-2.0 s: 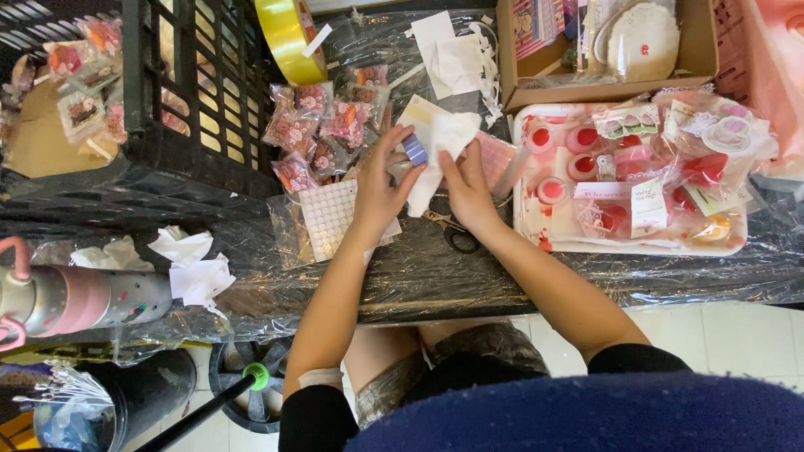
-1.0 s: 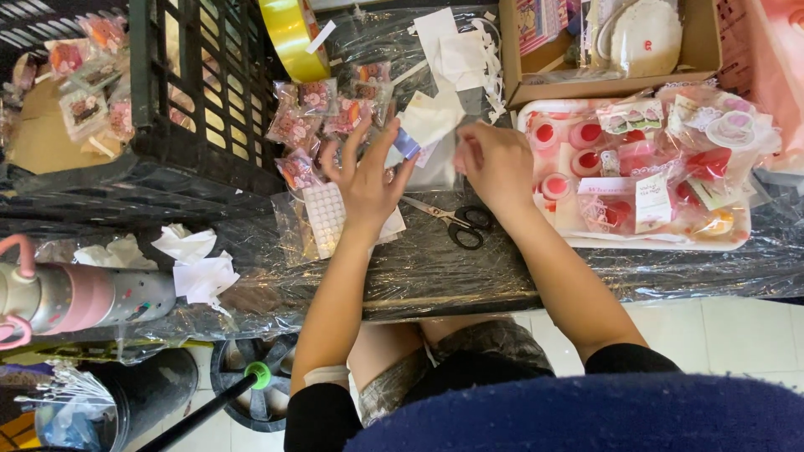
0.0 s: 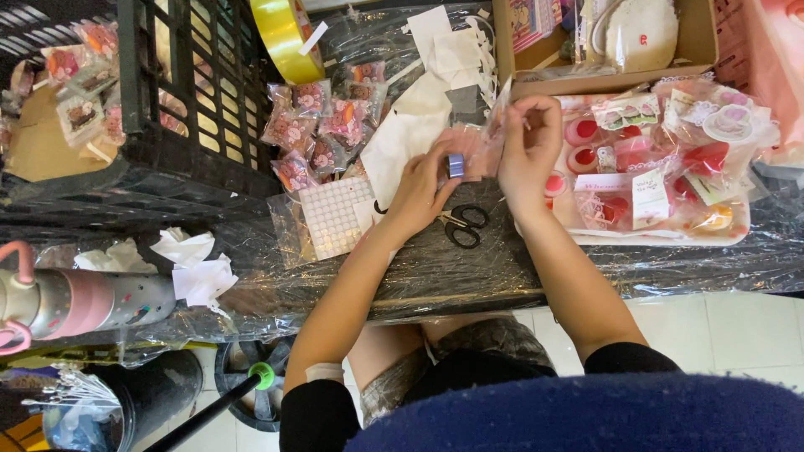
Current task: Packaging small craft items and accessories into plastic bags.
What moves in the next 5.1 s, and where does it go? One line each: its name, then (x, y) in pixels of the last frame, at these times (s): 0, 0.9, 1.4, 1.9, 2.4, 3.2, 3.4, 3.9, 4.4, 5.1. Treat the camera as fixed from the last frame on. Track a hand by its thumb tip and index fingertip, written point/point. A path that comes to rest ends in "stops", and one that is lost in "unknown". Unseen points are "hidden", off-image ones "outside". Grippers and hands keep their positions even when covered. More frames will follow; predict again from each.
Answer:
small purple stamp with green top: (455, 164) (440, 160) (395, 132) (420, 150) (460, 131) (436, 143) (444, 140) (439, 155) (436, 154) (424, 162)
small pink checkered bag: (498, 119) (539, 86) (426, 146) (407, 167) (416, 166) (412, 154) (415, 160) (424, 162) stops
left hand: (458, 180)/(449, 141) (456, 177)/(442, 137) (387, 141)/(386, 109) (432, 170)/(399, 119) (411, 153)/(411, 132) (409, 151)/(398, 135) (418, 156)/(408, 144) (426, 168)/(420, 151) (426, 164)/(420, 142) (432, 171)/(428, 149)
right hand: (509, 112)/(519, 106) (551, 98)/(564, 100) (424, 189)/(422, 187) (430, 165)/(436, 131) (467, 130)/(460, 113) (447, 143)/(444, 125) (456, 135)/(448, 124) (449, 143)/(455, 141) (448, 145)/(452, 126) (439, 158)/(436, 146)

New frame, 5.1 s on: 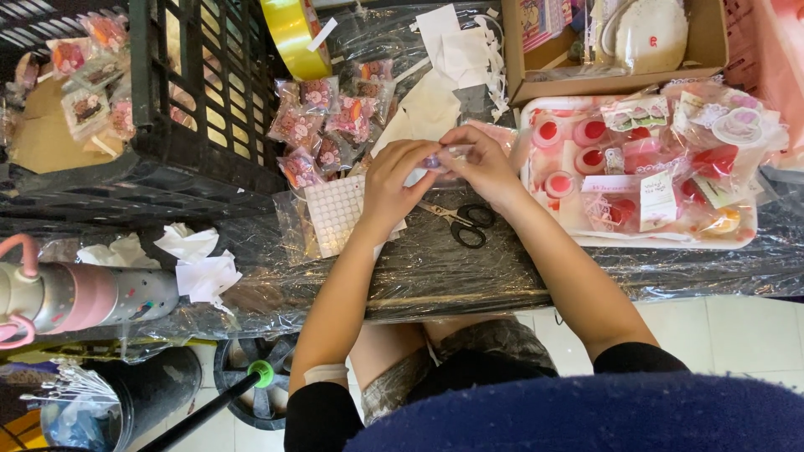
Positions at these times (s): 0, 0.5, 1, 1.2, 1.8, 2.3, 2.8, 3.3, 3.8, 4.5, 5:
white tissue: (421, 116) (421, 116) (421, 116) (421, 116) (421, 116) (421, 116) (421, 116) (421, 116) (409, 145) (427, 125) (446, 117)
small pink checkered bag: (431, 161) (431, 159) (434, 164) (436, 166) (437, 165) (434, 157) (438, 155) (297, 100) (294, 95) (305, 101) hidden
white card with black round logo: (397, 226) (397, 226) (397, 226) (397, 226) (397, 226) (397, 226) (397, 226) (397, 226) (397, 226) (393, 214) (434, 168)
left hand: (439, 169)/(435, 146) (424, 154)/(426, 138) (418, 150)/(423, 139) (420, 151)/(423, 147) (406, 143)/(422, 142) (411, 146)/(420, 132) (417, 154)/(425, 140) (312, 128)/(310, 100) (349, 126)/(308, 89) (398, 158)/(399, 146) (402, 156)/(399, 147)
right hand: (445, 156)/(443, 144) (441, 156)/(442, 141) (445, 149)/(448, 137) (450, 149)/(450, 142) (454, 150)/(454, 157) (448, 146)/(453, 138) (458, 143)/(463, 129) (451, 138)/(451, 135) (425, 194)/(413, 168) (403, 231)/(390, 205) (437, 161)/(437, 154)

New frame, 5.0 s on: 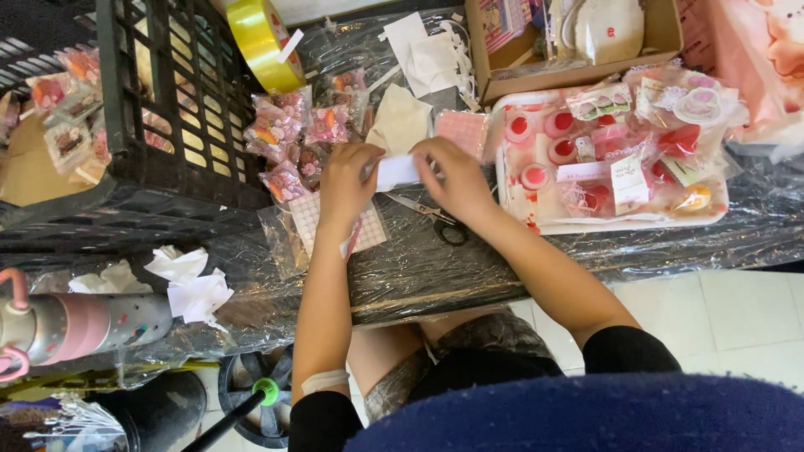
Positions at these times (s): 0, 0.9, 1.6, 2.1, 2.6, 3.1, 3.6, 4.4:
white tissue: (398, 122) (413, 142) (407, 145) (418, 137) (425, 136) (413, 168) (363, 149) (375, 151)
white card with black round logo: (397, 172) (581, 59) (538, 73) (537, 75) (530, 65) stops
left hand: (381, 163)/(378, 154) (384, 162)/(380, 155) (383, 163)/(379, 155) (386, 163)/(382, 155) (390, 166)/(385, 155) (393, 167)/(394, 157) (368, 157)/(368, 134) (372, 162)/(370, 137)
right hand: (415, 165)/(414, 157) (598, 51)/(598, 46) (525, 89)/(528, 69) (527, 102)/(528, 72) (642, 56)/(639, 40) (403, 174)/(396, 151) (431, 155)/(428, 141) (408, 179)/(404, 170)

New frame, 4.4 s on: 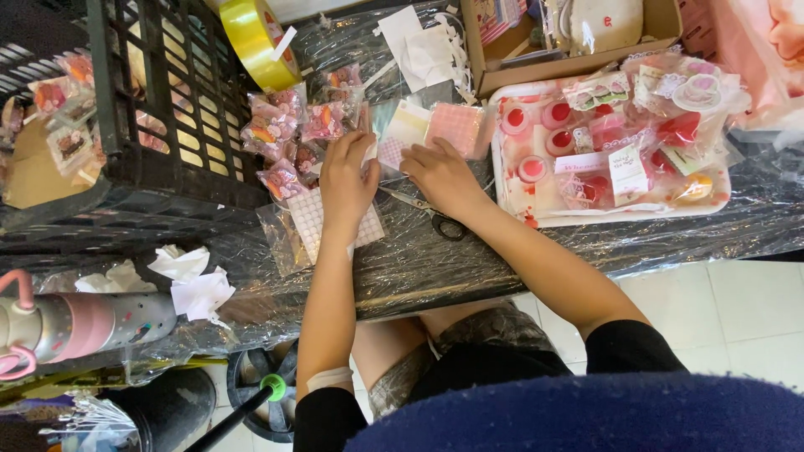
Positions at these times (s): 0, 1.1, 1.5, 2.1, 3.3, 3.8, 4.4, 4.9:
white tissue: (369, 153) (379, 156) (378, 156) (380, 159) (394, 144) (391, 121) (386, 118) (387, 131)
pastel checkered card: (404, 133) outside outside (611, 4) stops
small pink heart stamp: hidden hidden hidden hidden hidden hidden outside (509, 14)
left hand: (372, 161)/(370, 136) (384, 156)/(381, 143) (383, 156)/(380, 143) (376, 157)/(373, 127) (396, 149)/(376, 131) (402, 159)/(388, 137) (403, 163)/(392, 140) (397, 163)/(391, 147)
right hand: (409, 178)/(405, 168) outside outside (534, 75)/(531, 67) (429, 153)/(422, 131) unknown

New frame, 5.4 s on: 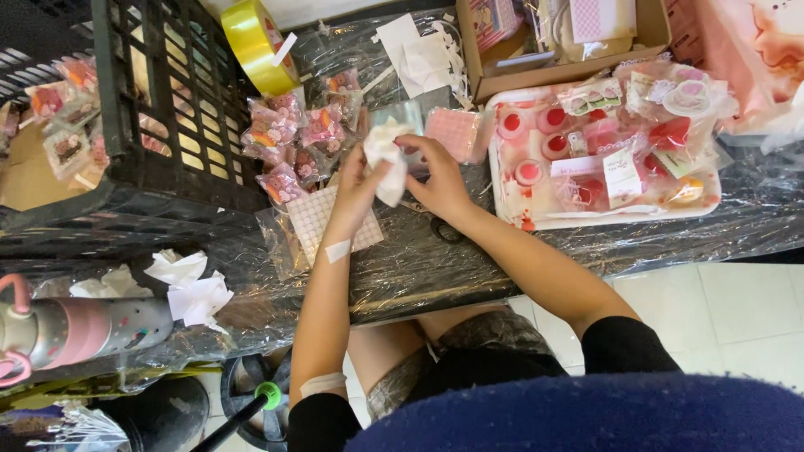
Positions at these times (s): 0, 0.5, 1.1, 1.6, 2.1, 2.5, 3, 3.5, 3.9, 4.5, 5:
white tissue: (386, 158) (379, 155) (384, 154) (392, 159) (394, 156) (392, 156) (410, 156) (392, 160) (409, 145) (399, 142) (394, 163)
pack of pink checkered bags: (455, 133) (455, 133) (455, 133) (455, 133) (455, 133) (455, 133) (455, 133) (455, 133) (455, 133) (448, 127) (437, 135)
small pink heart stamp: (412, 156) (407, 160) (402, 164) (411, 160) (414, 151) (403, 157) (389, 164) (387, 164) (386, 164) (384, 163) (398, 173)
left hand: (381, 154)/(383, 138) (372, 157)/(383, 147) (384, 158)/(388, 163) (387, 162)/(387, 152) (400, 167)/(385, 138) (399, 174)/(385, 137) (411, 176)/(399, 145) (381, 162)/(392, 139) (405, 175)/(399, 152) (394, 165)/(391, 150) (417, 177)/(401, 148)
right hand: (397, 173)/(398, 141) (384, 185)/(387, 139) (392, 180)/(391, 132) (399, 166)/(400, 140) (414, 160)/(409, 133) (410, 158)/(402, 141) (416, 159)/(415, 142) (395, 174)/(394, 146) (416, 158)/(412, 139) (435, 148)/(437, 127) (435, 131)/(446, 128)

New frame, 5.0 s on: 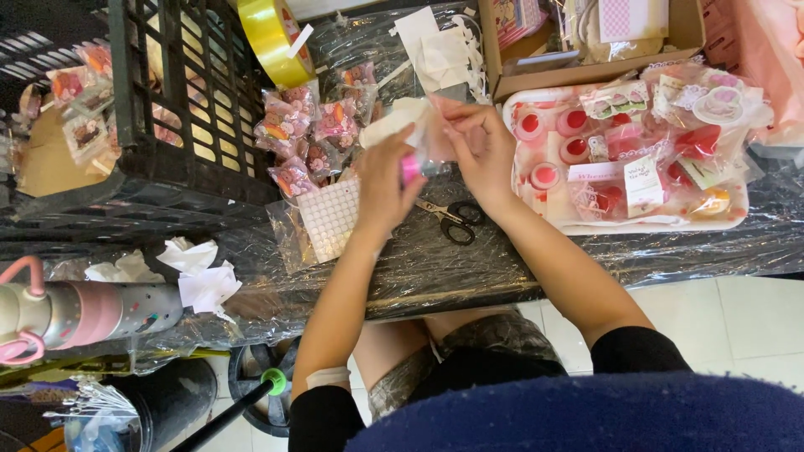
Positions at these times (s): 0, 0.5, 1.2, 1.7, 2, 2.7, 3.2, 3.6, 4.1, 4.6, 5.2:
pack of pink checkered bags: (450, 132) (453, 135) (473, 128) (473, 128) (473, 128) (473, 128) (473, 128) (473, 128) (473, 128) hidden hidden
small pink heart stamp: (410, 169) (439, 175) (376, 154) (402, 157) (413, 161) (428, 141) (424, 147) (420, 153) stops
small pink checkered bag: (442, 113) (503, 94) (417, 137) (423, 153) (429, 163) (415, 172) (415, 177) (411, 185) (407, 178) (407, 177) (403, 161)
left hand: (428, 174)/(413, 144) (453, 182)/(444, 151) (352, 141)/(390, 141) (403, 158)/(416, 146) (411, 163)/(416, 148) (409, 162)/(412, 155) (413, 168)/(413, 163) (407, 164)/(411, 145) (408, 165)/(403, 136) stops
right hand: (448, 128)/(460, 125) (509, 106)/(519, 110) (429, 170)/(419, 166) (415, 192)/(421, 149) (418, 185)/(412, 149) (433, 158)/(442, 140) (430, 159)/(448, 149) (429, 169)/(442, 159) (430, 166)/(439, 156) (429, 163)/(430, 144) (427, 167)/(427, 149)

